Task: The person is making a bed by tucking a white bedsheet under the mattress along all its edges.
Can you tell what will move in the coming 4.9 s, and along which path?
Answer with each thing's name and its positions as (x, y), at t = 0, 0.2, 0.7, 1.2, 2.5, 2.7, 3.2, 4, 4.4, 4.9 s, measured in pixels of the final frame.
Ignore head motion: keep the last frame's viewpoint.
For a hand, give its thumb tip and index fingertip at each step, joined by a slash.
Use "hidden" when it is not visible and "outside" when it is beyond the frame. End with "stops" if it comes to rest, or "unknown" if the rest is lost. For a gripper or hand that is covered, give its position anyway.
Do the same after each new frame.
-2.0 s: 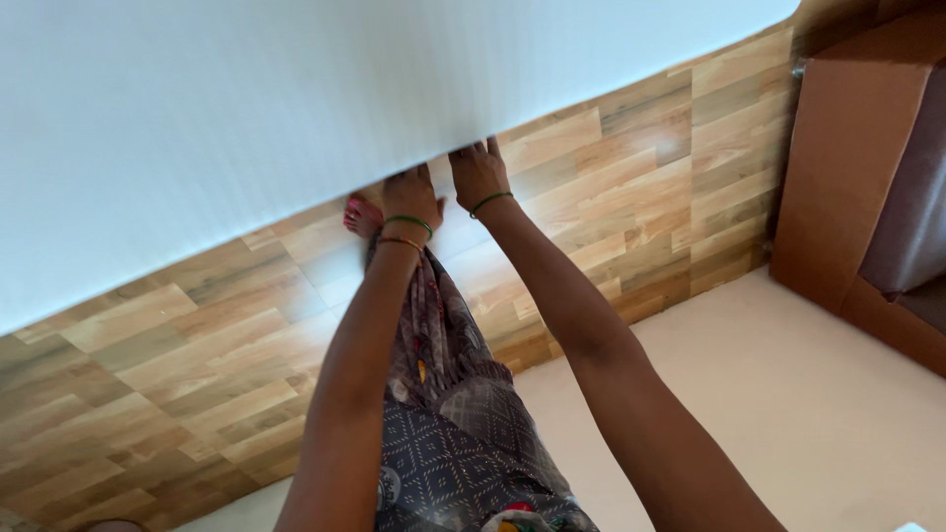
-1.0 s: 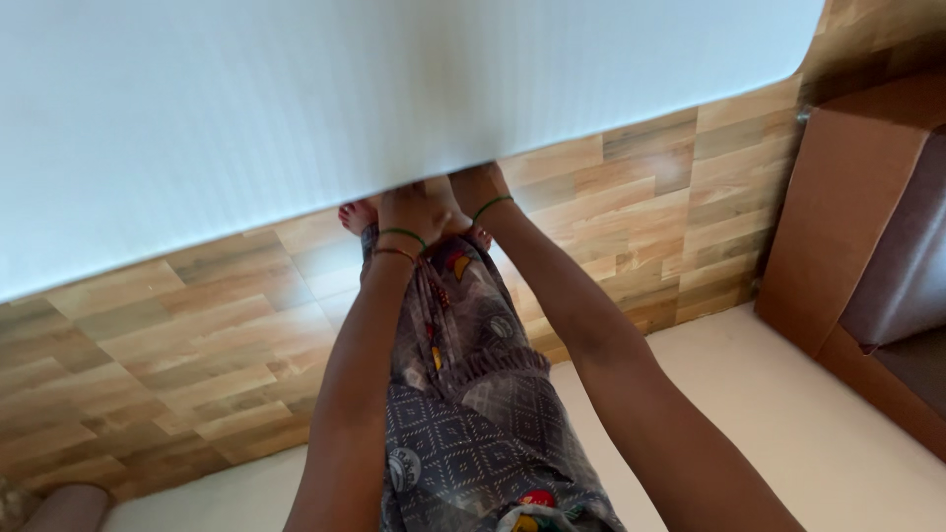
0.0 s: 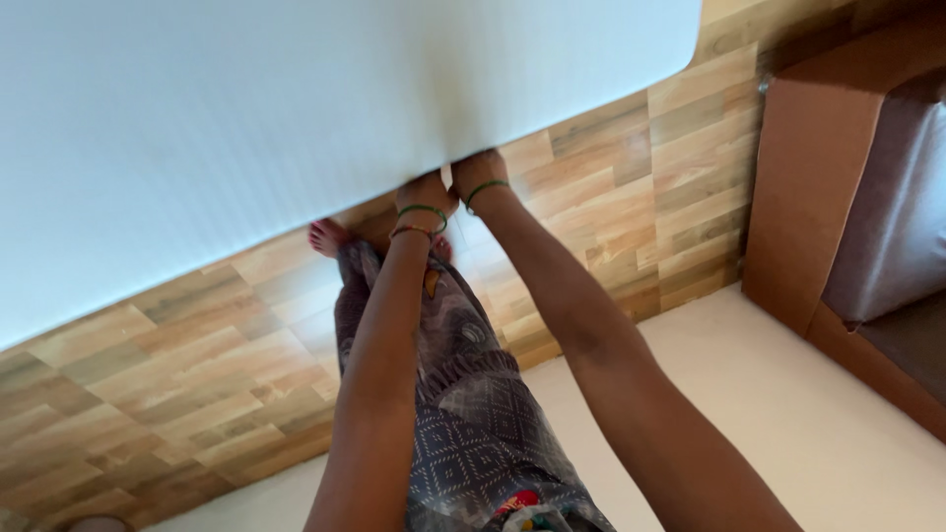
white bedsheet: (288, 106) (282, 101) (261, 101) (255, 93) (342, 84) (369, 74) (361, 75) (362, 50) (368, 48) (355, 34)
left hand: (459, 189)/(435, 163) (459, 197)/(437, 173) (449, 205)/(431, 179) (467, 196)/(459, 153) (511, 190)/(490, 158) (550, 189)/(532, 150) (582, 165)/(551, 145) (577, 162)/(549, 119) (582, 170)/(570, 119) (594, 142)/(577, 114)
right hand: (456, 194)/(465, 168) (460, 191)/(464, 175) (458, 193)/(454, 169) (496, 178)/(501, 131) (530, 179)/(521, 147) (565, 158)/(565, 119) (597, 146)/(589, 130) (588, 153)/(589, 111) (600, 159)/(606, 108) (583, 138)/(575, 124)

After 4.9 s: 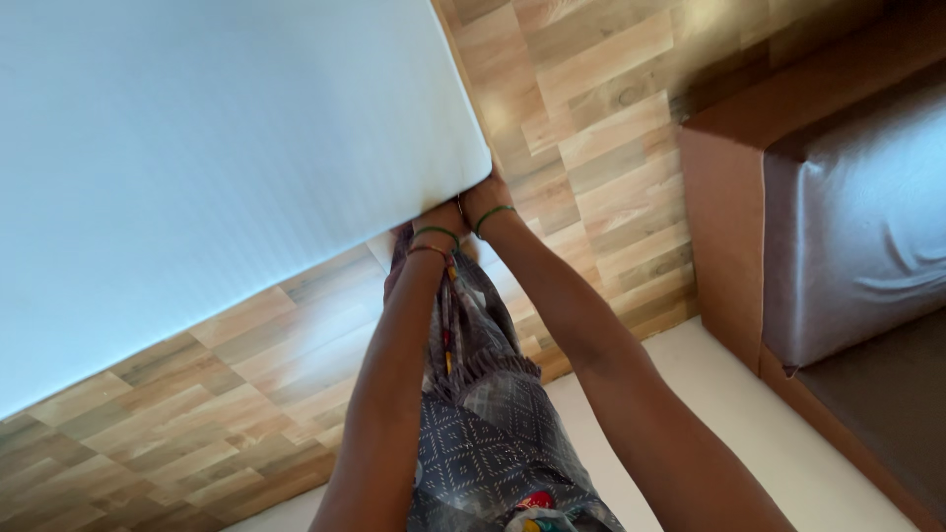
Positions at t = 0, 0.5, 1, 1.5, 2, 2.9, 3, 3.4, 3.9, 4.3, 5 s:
white bedsheet: (207, 145) (205, 159) (233, 172) (246, 180) (233, 178) (241, 203) (247, 205) (232, 212) (196, 219) (180, 225) (224, 240)
left hand: (474, 210)/(459, 182) (467, 215)/(460, 201) (450, 247)/(428, 207) (444, 238)/(433, 222) (446, 238)/(440, 235) (393, 236)/(370, 217) (393, 244)/(378, 233) (383, 242)/(380, 237) (376, 240)/(378, 238) (336, 264)/(328, 235) (284, 277)/(262, 263)
right hand: (468, 204)/(463, 189) (466, 197)/(461, 184) (480, 222)/(463, 188) (452, 228)/(448, 213) (456, 236)/(457, 225) (386, 246)/(380, 215) (396, 248)/(394, 227) (406, 244)/(405, 232) (384, 240)/(388, 234) (367, 236)/(356, 207) (307, 257)/(291, 238)

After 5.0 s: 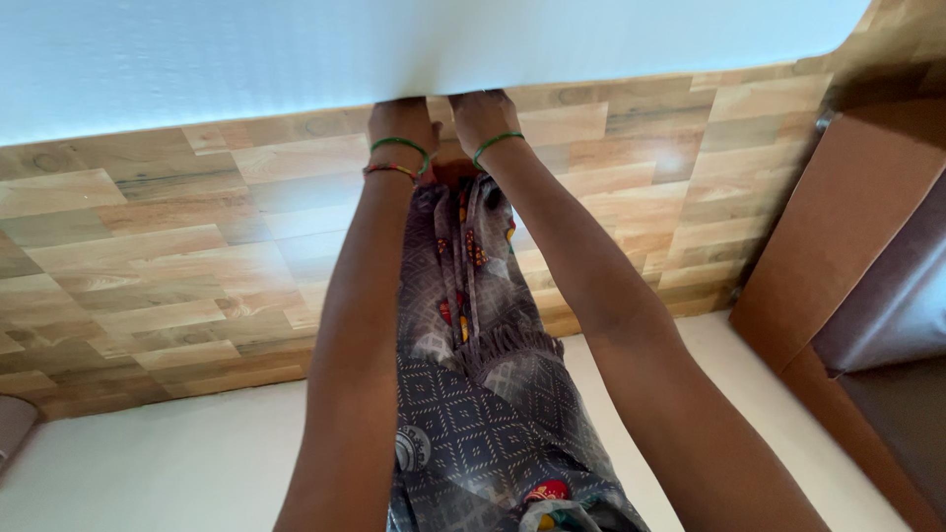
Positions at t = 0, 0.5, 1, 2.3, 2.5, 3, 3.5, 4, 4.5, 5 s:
white bedsheet: (384, 53) (367, 52) (336, 42) (151, 36) (96, 52) (201, 61) (193, 24) (337, 35) (379, 27) (233, 24)
left hand: (439, 129)/(411, 104) (430, 126)/(408, 106) (379, 155)/(357, 105) (278, 138)/(248, 86) (253, 139)/(231, 86) (187, 145)/(140, 92) (202, 144)/(163, 112) (197, 147)/(144, 93) (146, 113)/(95, 68) (128, 137)/(86, 91)
right hand: (473, 117)/(456, 88) (458, 116)/(448, 91) (438, 132)/(416, 80) (326, 124)/(311, 90) (308, 126)/(287, 79) (227, 132)/(195, 89) (232, 134)/(230, 115) (230, 130)/(183, 81) (196, 117)/(154, 68) (170, 119)/(158, 94)

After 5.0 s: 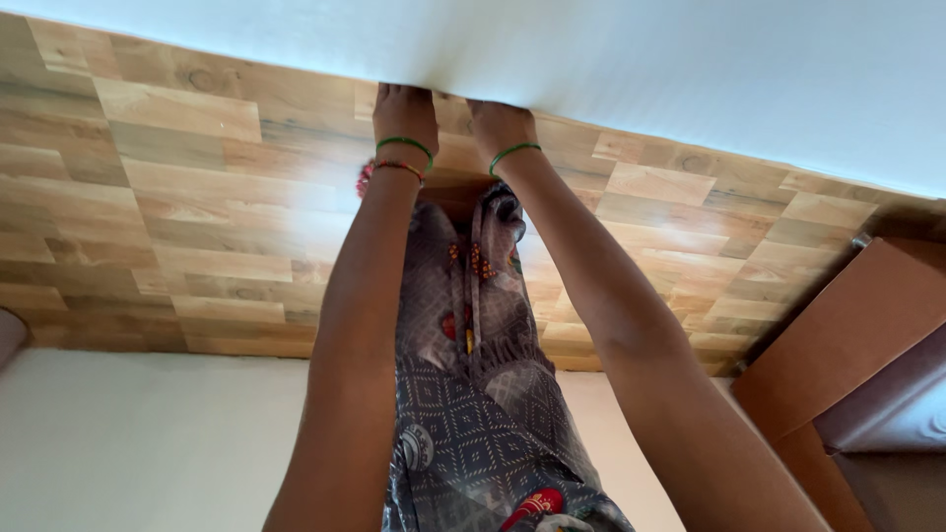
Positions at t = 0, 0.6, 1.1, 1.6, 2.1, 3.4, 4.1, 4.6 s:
white bedsheet: (591, 62) (671, 84) (617, 80) (409, 20) (424, 42) outside (560, 66) (522, 14)
left hand: (432, 123)/(416, 74) (466, 112)/(459, 62) (349, 115)/(325, 65) (359, 131)/(330, 100) (360, 127)/(338, 95) (305, 97)/(294, 63) (311, 94)/(280, 39) (259, 83)/(214, 25)
right hand: (486, 119)/(477, 94) (505, 127)/(510, 76) (393, 125)/(382, 73) (382, 135)/(376, 111) (378, 132)/(378, 104) (323, 97)/(323, 84) (330, 107)/(313, 62) (282, 98)/(256, 41)

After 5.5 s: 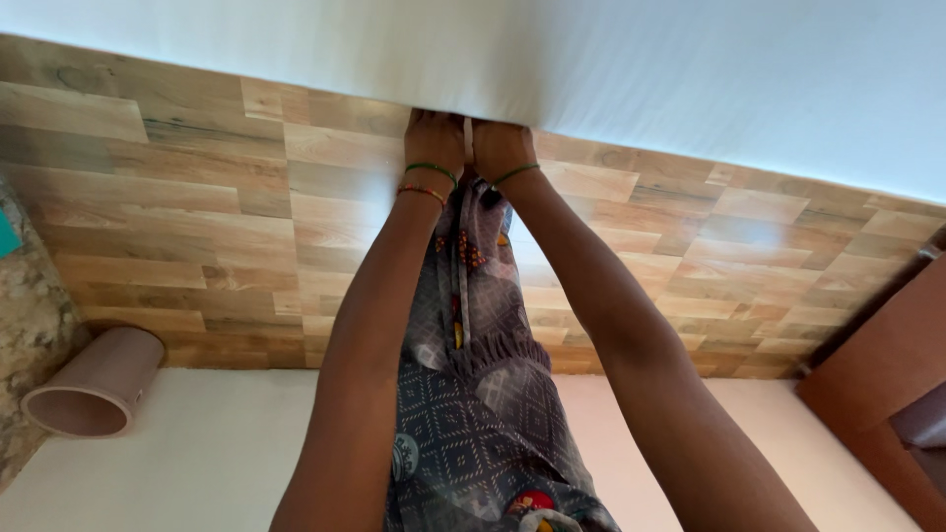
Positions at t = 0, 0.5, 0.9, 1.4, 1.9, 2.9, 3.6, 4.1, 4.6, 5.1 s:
white bedsheet: (584, 66) (682, 77) (601, 61) (403, 11) (443, 43) (380, 7) (372, 33) (480, 40) outside outside
left hand: (456, 134)/(453, 116) (409, 147)/(394, 96) (406, 122)/(385, 71) (383, 149)/(367, 117) (382, 124)/(373, 77) (341, 122)/(313, 87) (333, 118)/(321, 63) (257, 103)/(218, 41) (270, 94)/(242, 71) (268, 95)/(239, 57)
right hand: (477, 144)/(482, 137) (487, 166)/(474, 119) (442, 133)/(432, 87) (427, 136)/(416, 117) (426, 120)/(415, 86) (347, 126)/(358, 104) (348, 115)/(350, 70) (292, 128)/(279, 58) (284, 99)/(278, 63) (291, 102)/(279, 56)

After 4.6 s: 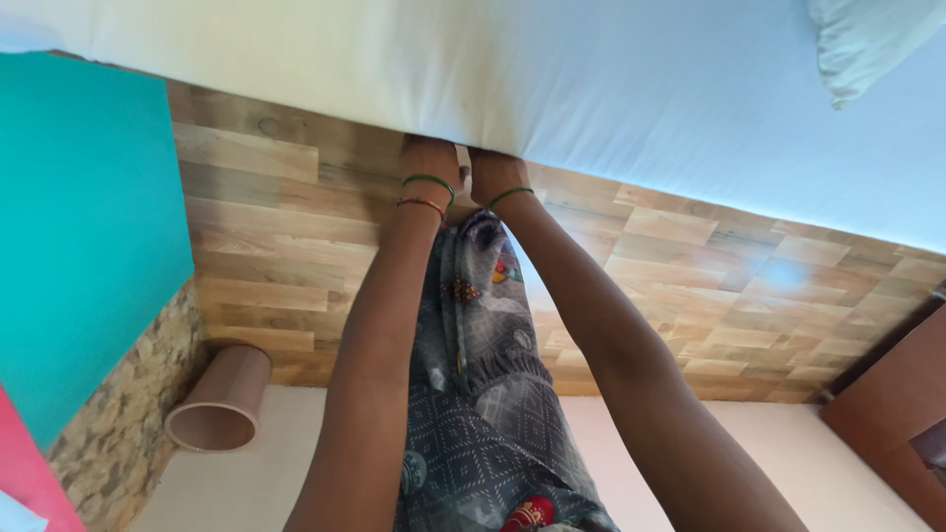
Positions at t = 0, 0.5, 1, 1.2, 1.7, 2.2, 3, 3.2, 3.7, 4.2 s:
white bedsheet: (547, 81) (562, 90) (688, 98) (670, 117) (485, 49) (487, 64) (613, 96) (551, 69) (519, 62) (546, 73)
left hand: (468, 174)/(442, 153) (466, 175)/(443, 141) (441, 197)/(417, 148) (419, 161)/(394, 113) (409, 164)/(384, 135) (401, 157)/(370, 122) (385, 131)/(361, 95) (382, 123)/(365, 109) (380, 130)/(350, 110) (457, 191)/(460, 153)
right hand: (479, 179)/(476, 147) (483, 180)/(478, 141) (478, 196)/(466, 144) (449, 186)/(437, 128) (411, 180)/(415, 155) (389, 174)/(408, 131) (409, 170)/(401, 108) (406, 158)/(401, 113) (414, 155)/(401, 106) (505, 205)/(511, 156)

